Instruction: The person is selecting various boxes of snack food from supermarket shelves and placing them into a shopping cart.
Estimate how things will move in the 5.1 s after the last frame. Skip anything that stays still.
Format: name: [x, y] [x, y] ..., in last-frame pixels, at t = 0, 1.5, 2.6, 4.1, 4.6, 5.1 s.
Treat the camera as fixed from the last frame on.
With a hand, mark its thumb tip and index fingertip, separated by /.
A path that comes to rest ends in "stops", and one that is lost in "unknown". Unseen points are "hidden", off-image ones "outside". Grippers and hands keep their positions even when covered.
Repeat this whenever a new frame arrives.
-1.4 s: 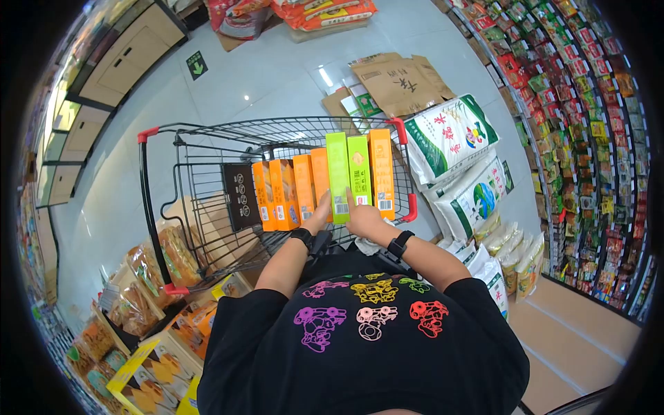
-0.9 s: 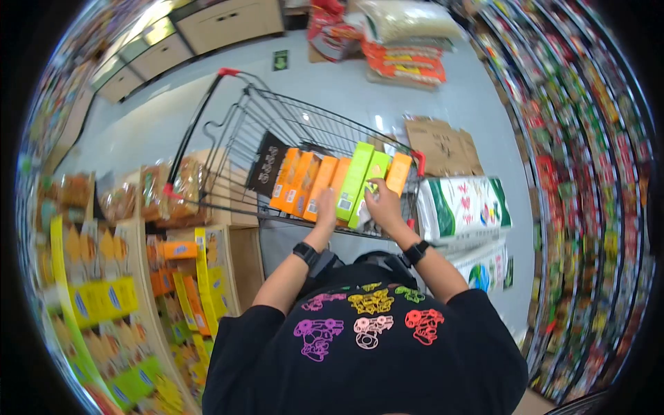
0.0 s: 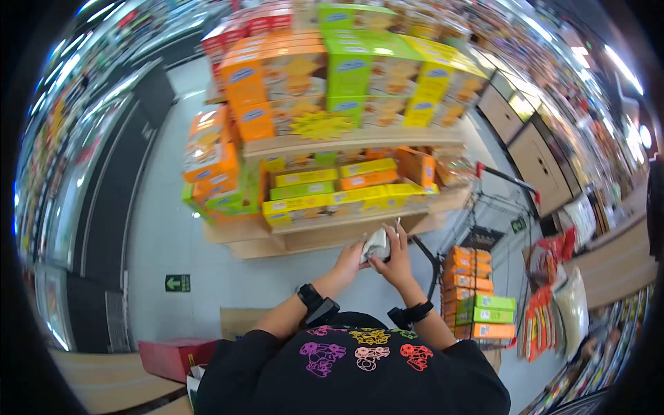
orange cracker box: [207, 143] [181, 141] [508, 255] [511, 286] [497, 287] [493, 288]
white cleaning cloth: [376, 247] [221, 199] [463, 289] hidden [487, 300] [487, 305]
left hand: [363, 236]/[373, 240] [175, 180]/[170, 174] [471, 249]/[476, 236] [497, 282]/[486, 291] [478, 280]/[474, 280] [487, 272]/[490, 266]
right hand: [373, 257]/[388, 227] [215, 164]/[213, 182] [484, 284]/[482, 276] [502, 278]/[499, 294] [493, 290]/[491, 297] [497, 301]/[498, 303]

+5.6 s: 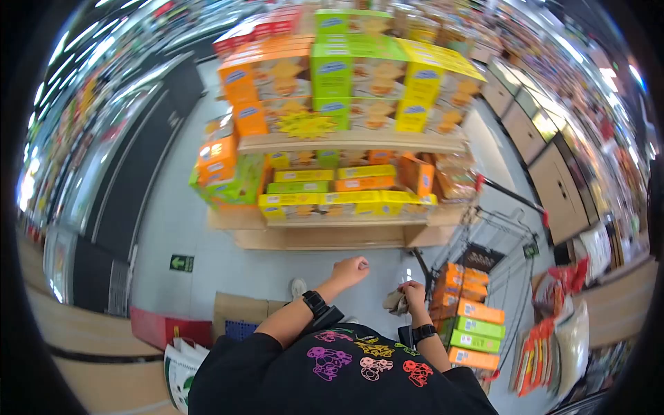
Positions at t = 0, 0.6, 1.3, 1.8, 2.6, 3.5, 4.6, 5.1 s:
orange cracker box: [218, 150] [218, 150] [215, 149] [277, 152] [447, 238] [442, 263] [444, 371] [456, 349]
white cleaning cloth: [396, 302] [244, 196] [232, 185] [294, 228] [435, 334] hidden [409, 332] [446, 328]
left hand: [368, 269]/[365, 264] [198, 182]/[199, 183] [193, 171]/[199, 173] [233, 189]/[240, 174] [418, 245]/[433, 255] [416, 242]/[426, 251] [430, 336]/[430, 338] [460, 336]/[460, 329]
right hand: [405, 287]/[400, 286] [236, 168]/[236, 179] [225, 161]/[228, 171] [284, 212]/[287, 192] [453, 344]/[453, 322] [414, 293]/[438, 291] [422, 390]/[434, 392] [457, 369]/[461, 369]

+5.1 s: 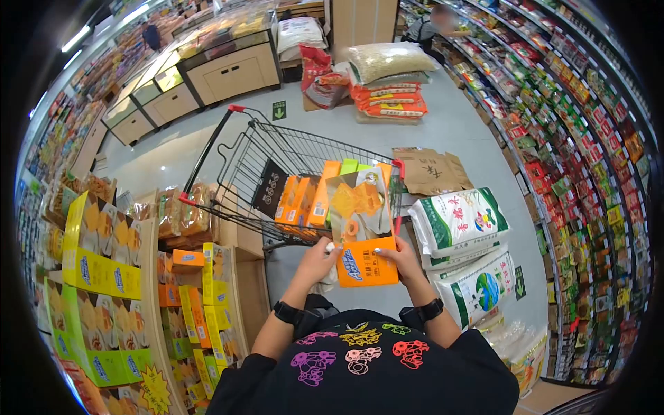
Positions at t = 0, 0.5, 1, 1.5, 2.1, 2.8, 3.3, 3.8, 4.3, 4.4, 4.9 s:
orange cracker box: [362, 226] [311, 190] [326, 208] [320, 222] [298, 204] [290, 193] stops
white cleaning cloth: [329, 268] [267, 200] [292, 215] [288, 222] [280, 194] [335, 306] [250, 395] outside outside outside [264, 378]
left hand: [339, 249]/[331, 248] [276, 184]/[276, 171] [300, 200]/[304, 197] [297, 215]/[305, 206] [276, 189]/[270, 181] [329, 323]/[324, 322] outside outside outside outside outside
right hand: [379, 251]/[380, 240] [290, 173]/[300, 170] [294, 188]/[315, 188] [295, 201]/[308, 175] [306, 204]/[311, 186] [326, 304]/[318, 302] [227, 399]/[240, 397] outside outside outside [252, 384]/[245, 381]

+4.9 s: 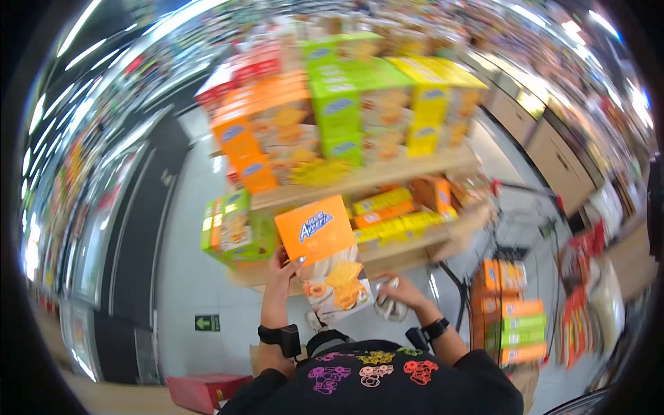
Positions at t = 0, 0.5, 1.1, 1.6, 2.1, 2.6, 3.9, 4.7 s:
orange cracker box: [325, 259] [487, 308] [500, 320] [498, 342] [504, 338] [500, 349] outside [535, 336]
white cleaning cloth: [390, 303] [500, 339] [524, 331] [543, 354] [542, 352] hidden [474, 386] [522, 311]
left hand: [301, 258]/[295, 249] [486, 300]/[486, 282] [498, 317]/[504, 304] [494, 340]/[503, 323] [497, 338]/[510, 319] [511, 322]/[518, 326] [492, 379]/[481, 384] [531, 317]/[530, 312]
right hand: [380, 291]/[377, 282] [499, 335]/[504, 323] [510, 333]/[537, 331] [537, 357]/[552, 354] [535, 356]/[553, 348] [525, 367]/[523, 350] outside [543, 348]/[543, 345]

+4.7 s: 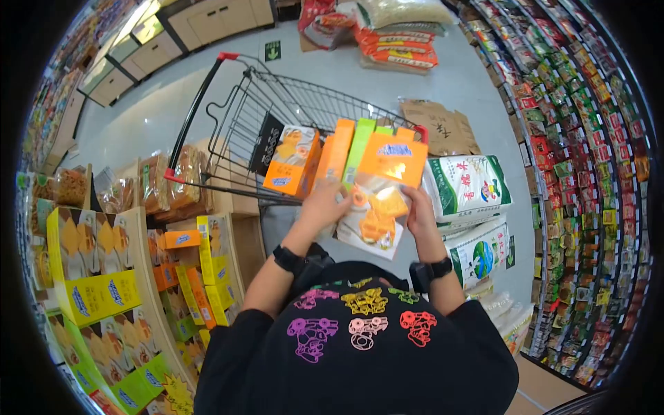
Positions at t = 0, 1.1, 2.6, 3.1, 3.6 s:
orange cracker box: [290, 159] [291, 152] [297, 145] stops
orange cracker box: [382, 194] [312, 150] [318, 155] stops
white cleaning cloth: [334, 213] [271, 171] [280, 175] [260, 183] [294, 354]
left hand: [349, 200]/[342, 196] [280, 155]/[282, 161] [288, 167]/[284, 151] [255, 173]/[239, 163] [281, 352]/[264, 353]
right hand: [406, 188]/[402, 179] [302, 142]/[331, 129] [301, 160]/[304, 139] [224, 367]/[180, 389] unknown

